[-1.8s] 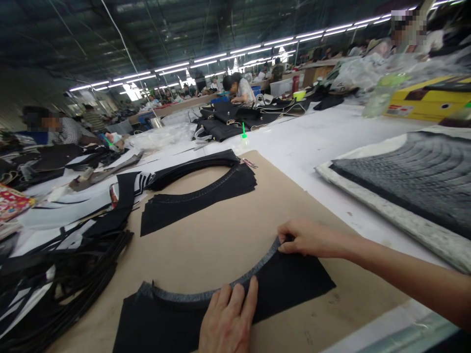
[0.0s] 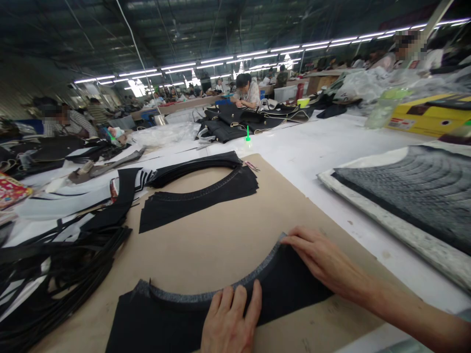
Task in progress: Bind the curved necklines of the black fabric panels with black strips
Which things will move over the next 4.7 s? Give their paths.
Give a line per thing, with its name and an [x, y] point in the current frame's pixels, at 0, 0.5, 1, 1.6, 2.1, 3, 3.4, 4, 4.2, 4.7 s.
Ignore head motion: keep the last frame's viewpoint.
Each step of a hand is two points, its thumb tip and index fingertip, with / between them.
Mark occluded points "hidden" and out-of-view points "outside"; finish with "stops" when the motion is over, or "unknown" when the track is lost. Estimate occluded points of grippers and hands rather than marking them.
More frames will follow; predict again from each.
black fabric panel with curved neckline: [235, 311] [237, 311] [236, 310] [237, 312] [236, 312] [234, 312] [234, 312] [245, 307] [235, 310] [234, 309]
left hand: [243, 304]/[257, 283] [242, 303]/[258, 282] [243, 303]/[259, 282] [243, 304]/[259, 281] [243, 306]/[259, 282] [243, 307]/[259, 283] [244, 307]/[259, 282] [253, 313]/[252, 282] [220, 313]/[230, 290] [170, 301]/[175, 299]
right hand: [296, 244]/[282, 247] [289, 244]/[284, 243] [288, 246]/[288, 244] [289, 244]/[290, 246] [288, 246]/[290, 244] [288, 244]/[292, 248] [288, 242]/[289, 247] [277, 246]/[277, 249] [258, 288]/[241, 297] [249, 303]/[221, 305]

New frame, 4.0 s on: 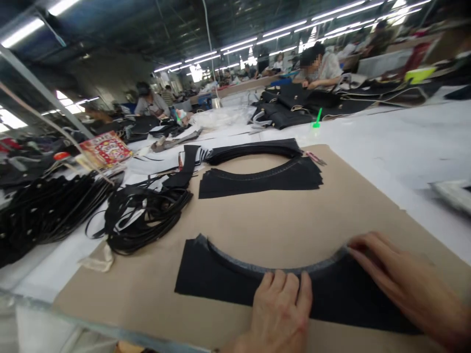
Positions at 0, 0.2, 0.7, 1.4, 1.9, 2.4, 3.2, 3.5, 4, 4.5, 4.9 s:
black fabric panel with curved neckline: [294, 294] [290, 292] [287, 290] [286, 289] [289, 290] [289, 289] [289, 289] [288, 289] [283, 286] [280, 283] [279, 283]
left hand: [305, 303]/[308, 275] [274, 288]/[285, 273] [225, 259]/[229, 260] [224, 258]/[225, 257] [217, 260]/[219, 260] [218, 262]/[217, 265] [217, 256]/[216, 258] [218, 255]/[216, 255] [200, 246]/[203, 244] [201, 245]/[202, 242] [200, 243]/[201, 239]
right hand: [347, 251]/[343, 254] [320, 283]/[298, 283] [306, 293]/[272, 281] [297, 297]/[264, 278] [259, 293]/[239, 273] [258, 293]/[238, 274] [258, 293]/[238, 274] [252, 291]/[231, 271] [243, 286]/[224, 266] [239, 286]/[225, 267] [240, 283]/[224, 266]

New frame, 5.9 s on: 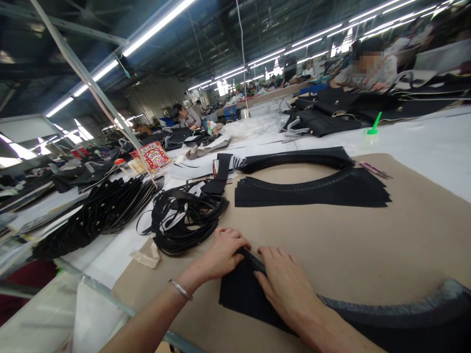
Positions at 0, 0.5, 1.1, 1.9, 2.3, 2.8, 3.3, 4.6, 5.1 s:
black fabric panel with curved neckline: [350, 326] [344, 324] [343, 327] [330, 319] [315, 316] [297, 312] [280, 310] [307, 315] [358, 339]
left hand: [242, 255]/[251, 253] [240, 252]/[249, 259] [233, 259]/[251, 262] [229, 273]/[247, 262] [228, 272]/[243, 261] [228, 272]/[239, 263] [229, 274]/[239, 261] [223, 271]/[237, 263] [254, 270]/[265, 275]
right hand: [263, 271]/[259, 260] [259, 269]/[253, 266] [268, 280]/[250, 270] [262, 276]/[245, 261] [260, 272]/[242, 258] [258, 268]/[241, 257] [260, 268]/[240, 256] [261, 275]/[253, 268] [276, 285]/[270, 281]

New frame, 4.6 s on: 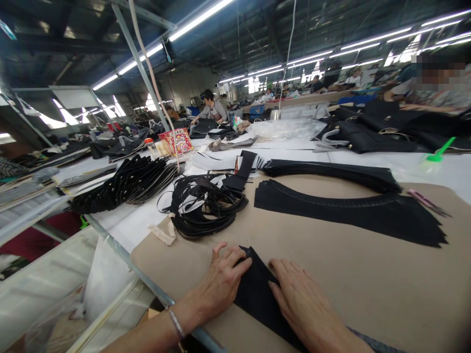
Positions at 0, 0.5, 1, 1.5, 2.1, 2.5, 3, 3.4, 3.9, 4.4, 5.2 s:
black fabric panel with curved neckline: [327, 338] outside outside outside outside outside outside outside outside outside outside
left hand: [239, 266]/[255, 263] [273, 275]/[283, 284] [270, 279]/[286, 286] [269, 291]/[292, 295] [276, 301]/[297, 300] [279, 305]/[309, 306] [321, 337]/[348, 335] [327, 352]/[359, 344] outside outside outside
right hand: [277, 282]/[269, 273] [293, 297]/[287, 291] [298, 301]/[291, 299] [310, 310]/[297, 311] [334, 326]/[318, 334] [362, 345]/outside [371, 350]/outside outside outside outside outside

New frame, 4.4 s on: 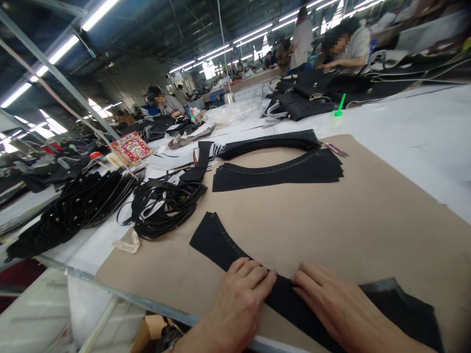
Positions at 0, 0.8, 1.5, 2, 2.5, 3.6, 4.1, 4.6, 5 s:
black fabric panel with curved neckline: [286, 302] [285, 308] [291, 307] [289, 306] [285, 304] [282, 302] [275, 301] [272, 299] [269, 299]
left hand: [266, 291]/[281, 276] [264, 299]/[285, 284] [284, 313]/[306, 293] [299, 310]/[324, 297] [336, 327]/[353, 304] [342, 319]/[368, 300] [351, 330]/[368, 313] [356, 334]/[378, 320] [349, 330]/[372, 313]
right hand: [303, 285]/[296, 295] [311, 296]/[310, 308] [338, 304]/[342, 319] [375, 309]/[372, 324] [390, 316]/[374, 319] [418, 314]/[429, 335] [398, 305]/[411, 329] [400, 303]/[411, 324] [401, 307]/[407, 323]

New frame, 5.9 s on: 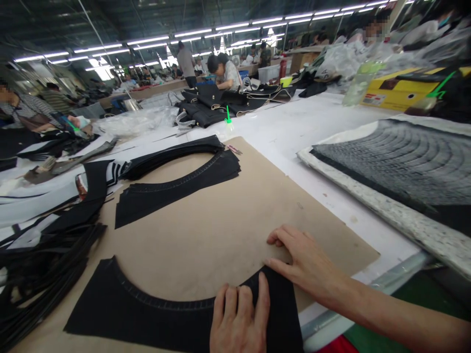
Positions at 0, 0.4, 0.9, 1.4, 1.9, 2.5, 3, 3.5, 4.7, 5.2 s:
black fabric panel with curved neckline: [184, 326] [187, 326] [186, 328] [194, 328] [177, 331] [172, 342] [168, 343] [164, 341] [198, 317] [223, 251]
left hand: [250, 301]/[261, 276] [251, 302]/[262, 275] [252, 303]/[262, 276] [236, 304]/[243, 278] [231, 296]/[237, 271] [219, 313]/[238, 300] [218, 305]/[238, 298] [227, 296]/[235, 287] [215, 289]/[225, 288] [123, 277]/[131, 271]
right hand: [273, 256]/[272, 248] [279, 246]/[272, 245] [282, 257]/[272, 254] [272, 274]/[265, 264] [248, 279]/[248, 280] [277, 286]/[261, 296] [274, 290]/[260, 299] [259, 289]/[259, 293] [258, 258]/[263, 264] unknown

